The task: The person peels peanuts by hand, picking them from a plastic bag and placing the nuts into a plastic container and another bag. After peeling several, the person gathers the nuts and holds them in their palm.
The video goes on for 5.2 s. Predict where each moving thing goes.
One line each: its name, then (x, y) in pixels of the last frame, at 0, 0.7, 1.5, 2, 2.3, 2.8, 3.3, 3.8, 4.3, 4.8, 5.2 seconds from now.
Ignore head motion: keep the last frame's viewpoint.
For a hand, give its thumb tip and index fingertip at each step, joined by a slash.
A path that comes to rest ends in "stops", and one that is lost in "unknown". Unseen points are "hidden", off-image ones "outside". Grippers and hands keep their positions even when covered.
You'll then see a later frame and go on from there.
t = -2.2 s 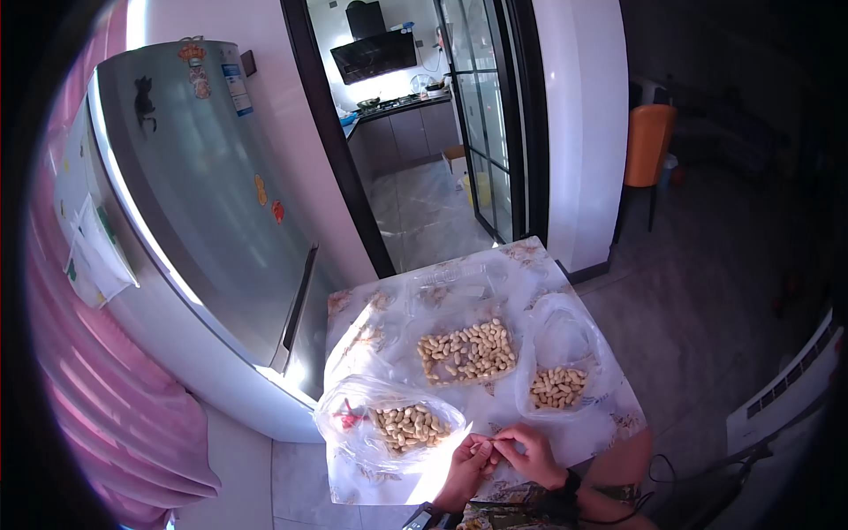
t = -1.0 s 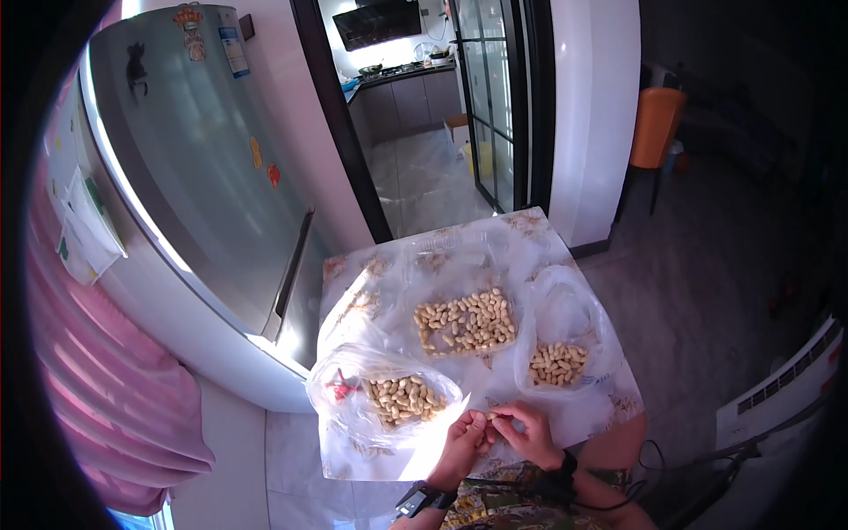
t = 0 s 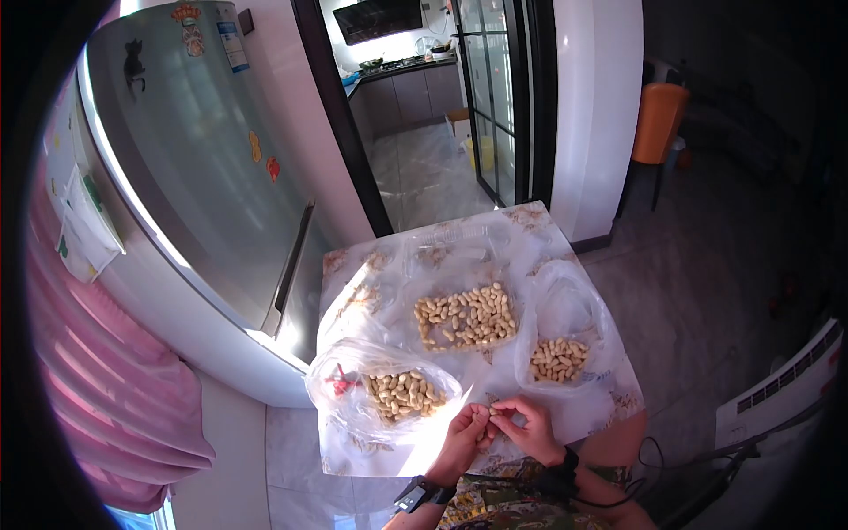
peanut in shell: (492, 412) (494, 412) (491, 413) (492, 411) (492, 412) (423, 398) hidden hidden hidden hidden hidden
left hand: (482, 409)/(490, 415) (486, 413)/(492, 417) (488, 418)/(487, 411) (475, 405)/(487, 405) (471, 405)/(486, 406) (480, 411)/(485, 409) (480, 412)/(482, 414) (451, 398)/(483, 403) (454, 399)/(480, 401) (461, 401)/(482, 402) (465, 402)/(482, 399)
right hand: (497, 415)/(497, 407) (498, 415)/(501, 408) (494, 419)/(494, 409) (495, 415)/(498, 408) (495, 416)/(499, 409) (428, 406)/(422, 390) (405, 401)/(397, 373) (476, 433)/(477, 419) (475, 436)/(473, 422) (477, 429)/(479, 421) (478, 427)/(479, 419)

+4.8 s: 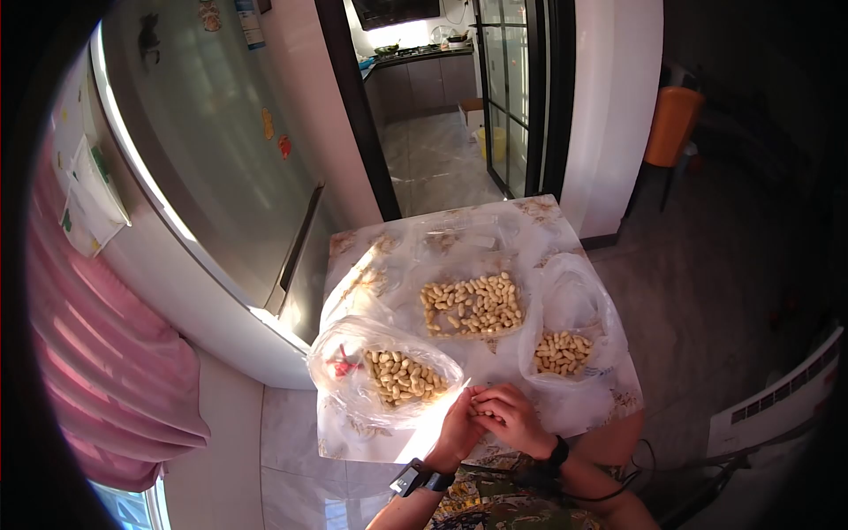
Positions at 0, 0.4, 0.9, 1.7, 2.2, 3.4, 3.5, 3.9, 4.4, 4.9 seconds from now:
left hand: (463, 388)/(484, 391) (467, 390)/(484, 388) (471, 393)/(485, 388) (477, 397)/(488, 398) (478, 397)/(486, 400) (475, 396)/(487, 399) (474, 396)/(487, 397) (471, 393)/(485, 395) (476, 394)/(487, 397) (478, 397)/(485, 399)
right hand: (478, 418)/(480, 410) (480, 416)/(481, 408) (483, 411)/(488, 406) (491, 402)/(494, 397) stops

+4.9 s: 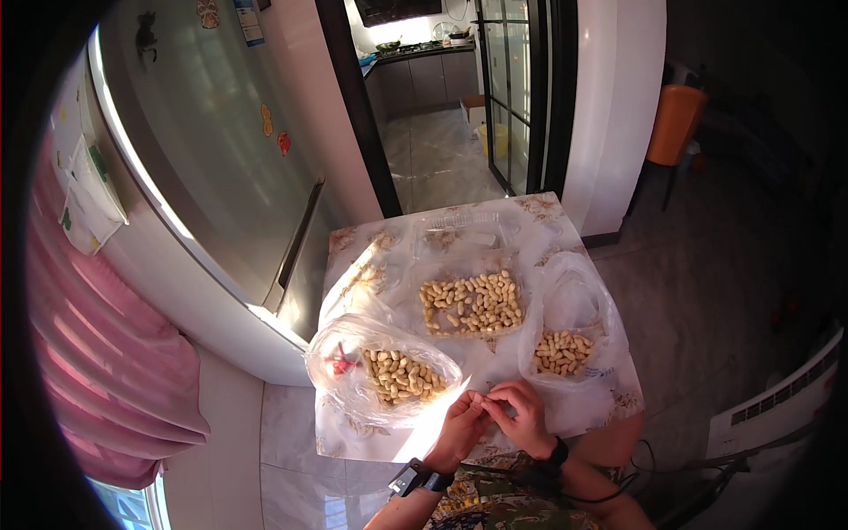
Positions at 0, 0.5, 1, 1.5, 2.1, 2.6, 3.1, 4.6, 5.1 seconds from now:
right hand: (487, 403)/(494, 397) (488, 399)/(493, 395) (490, 398)/(494, 393) (493, 406)/(496, 397) (503, 404)/(504, 397) (518, 463)/(517, 460) (491, 475)/(486, 471) (493, 405)/(492, 396) (492, 404)/(492, 398)

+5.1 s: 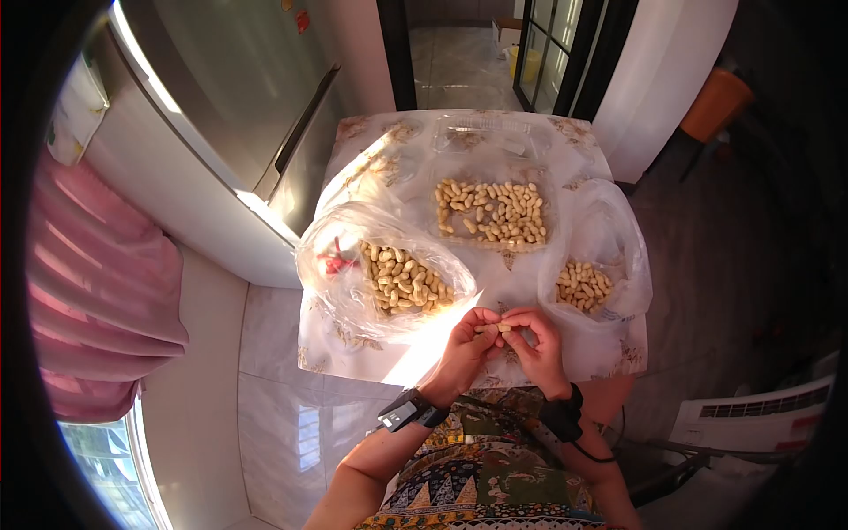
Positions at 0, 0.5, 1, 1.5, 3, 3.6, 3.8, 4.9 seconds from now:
peanut in shell: hidden hidden hidden hidden hidden (486, 336) (486, 337) (508, 329)
left hand: (495, 325)/(497, 318) (493, 318)/(500, 327) (493, 320)/(503, 327) (491, 315)/(502, 330) (475, 316)/(494, 314) (472, 308)/(500, 317) (475, 309)/(502, 317) (496, 322)/(507, 320)
right hand: (505, 330)/(507, 323) (507, 329)/(509, 320) (508, 329)/(508, 320) (507, 332)/(506, 317) (472, 325)/(472, 315) (496, 348)/(496, 332) (498, 347)/(495, 331) (513, 339)/(517, 330)

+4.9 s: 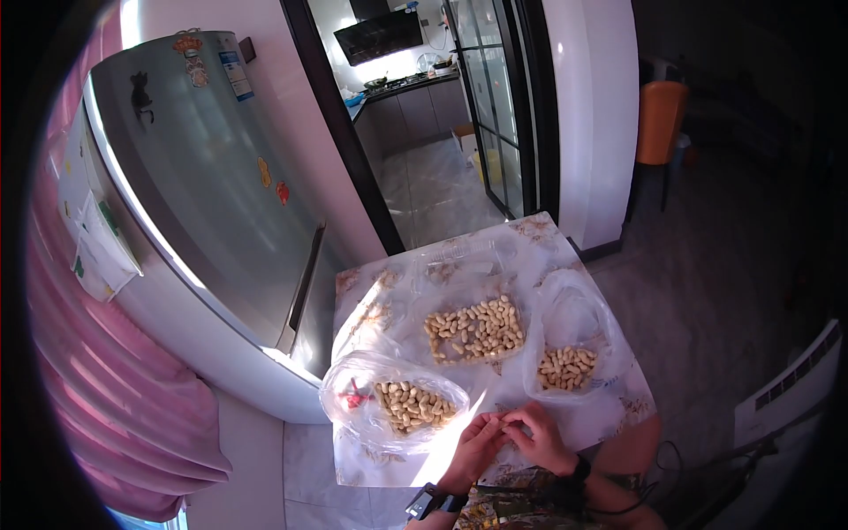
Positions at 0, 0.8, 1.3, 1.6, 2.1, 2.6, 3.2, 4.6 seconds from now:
peanut in shell: (502, 423) (504, 423) (507, 421) (505, 426) (507, 424) (446, 417) hidden hidden
right hand: (508, 429)/(508, 421) (510, 427)/(510, 418) (508, 429)/(514, 421) (508, 431)/(511, 423) (504, 432)/(509, 422) (448, 425)/(445, 409) (498, 428)/(499, 420) (509, 415)/(508, 418)

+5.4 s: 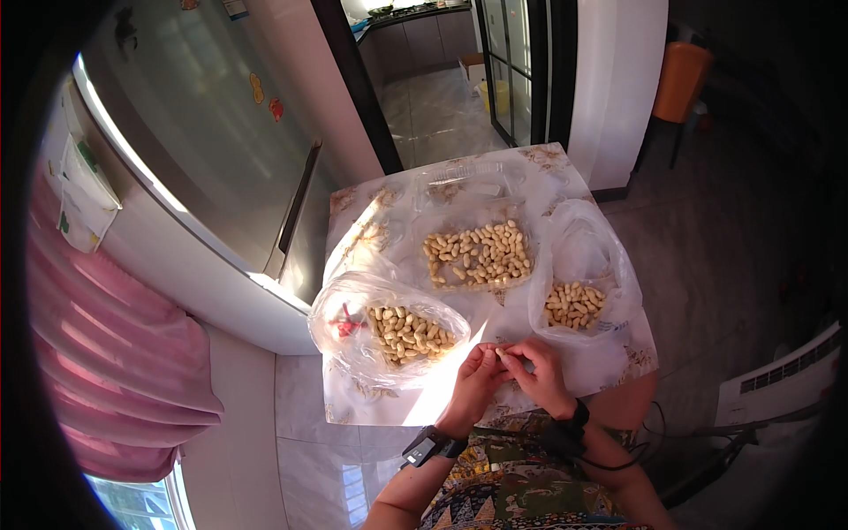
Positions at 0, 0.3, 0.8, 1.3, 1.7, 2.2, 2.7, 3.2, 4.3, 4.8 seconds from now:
peanut in shell: (500, 351) (501, 351) (505, 355) (506, 357) (506, 352) (505, 352) (455, 366) hidden hidden hidden
right hand: (505, 359)/(509, 355) (504, 360)/(508, 356) (506, 363)/(510, 356) (505, 364)/(511, 356) (506, 361)/(509, 355) (506, 361)/(511, 356) (458, 373)/(463, 365) (438, 307)/(443, 285) (476, 281)/(495, 280) (464, 272)/(493, 267)

